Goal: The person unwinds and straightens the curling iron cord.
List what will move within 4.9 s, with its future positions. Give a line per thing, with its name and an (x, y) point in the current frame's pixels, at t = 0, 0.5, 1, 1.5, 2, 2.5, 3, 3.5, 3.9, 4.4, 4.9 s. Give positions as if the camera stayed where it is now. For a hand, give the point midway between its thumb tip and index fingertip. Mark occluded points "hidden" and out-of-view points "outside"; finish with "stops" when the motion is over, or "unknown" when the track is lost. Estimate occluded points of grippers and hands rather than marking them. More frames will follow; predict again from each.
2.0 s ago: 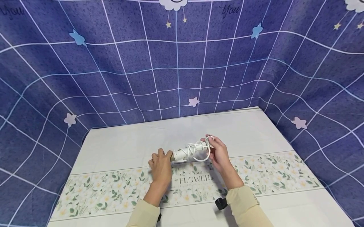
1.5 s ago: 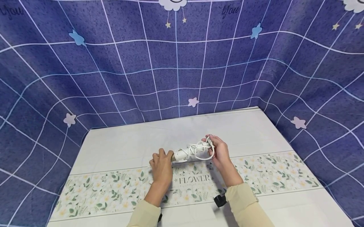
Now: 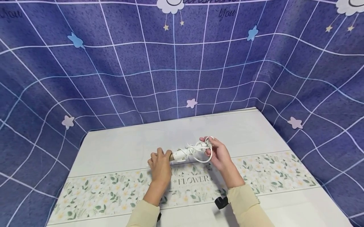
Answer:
white and gold curling iron with cord: (181, 154) (181, 154) (179, 152) (178, 153) (176, 150) (174, 151) (173, 156) (166, 153) (159, 155) stops
left hand: (166, 156) (166, 156) (163, 156) (163, 156) (161, 155) (161, 158) (158, 159) (152, 159) (144, 158) stops
right hand: (204, 138) (204, 138) (204, 140) (203, 145) (202, 145) (213, 141) (224, 134) (232, 136) (236, 137) (235, 139) (232, 143)

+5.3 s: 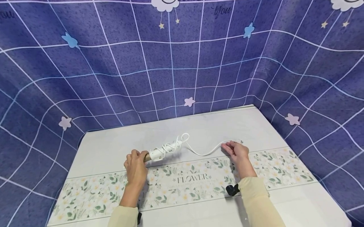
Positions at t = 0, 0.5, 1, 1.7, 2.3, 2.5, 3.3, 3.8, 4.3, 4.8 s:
white and gold curling iron with cord: (157, 153) (158, 153) (158, 152) (160, 153) (161, 158) (161, 159) (159, 158) (154, 160) (150, 157) (143, 161)
left hand: (144, 158) (144, 158) (144, 157) (146, 157) (146, 162) (146, 162) (144, 161) (141, 164) (136, 163) (128, 165)
right hand: (227, 142) (223, 138) (204, 142) (189, 147) (198, 138) (200, 134) (205, 135) (211, 132) (218, 129) (225, 127)

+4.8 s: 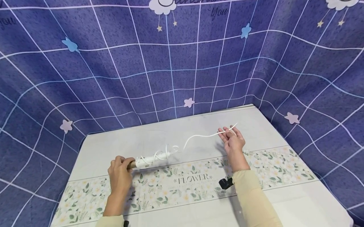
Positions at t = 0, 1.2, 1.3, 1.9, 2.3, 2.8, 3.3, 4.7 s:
white and gold curling iron with cord: (143, 162) (132, 160) (132, 160) (132, 160) (132, 160) (134, 159) (135, 158) (140, 157)
left hand: (128, 166) (116, 166) (116, 166) (116, 166) (117, 165) (118, 164) (120, 163) (126, 163)
right hand: (225, 127) (226, 131) (225, 132) (220, 137) (218, 138) (220, 139) (212, 144) (175, 147)

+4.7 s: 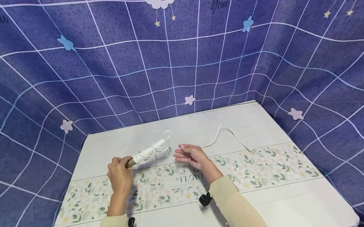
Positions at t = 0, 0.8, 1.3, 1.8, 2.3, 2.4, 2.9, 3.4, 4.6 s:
white and gold curling iron with cord: (141, 156) (144, 155) (144, 156) (147, 159) (145, 163) (144, 163) (140, 164) (136, 165) (128, 164)
left hand: (127, 162) (129, 162) (130, 163) (133, 165) (131, 168) (129, 168) (125, 169) (122, 171) (114, 172)
right hand: (176, 146) (170, 145) (166, 146) (171, 142) (181, 131) (184, 130) (196, 124) (200, 122) (199, 127)

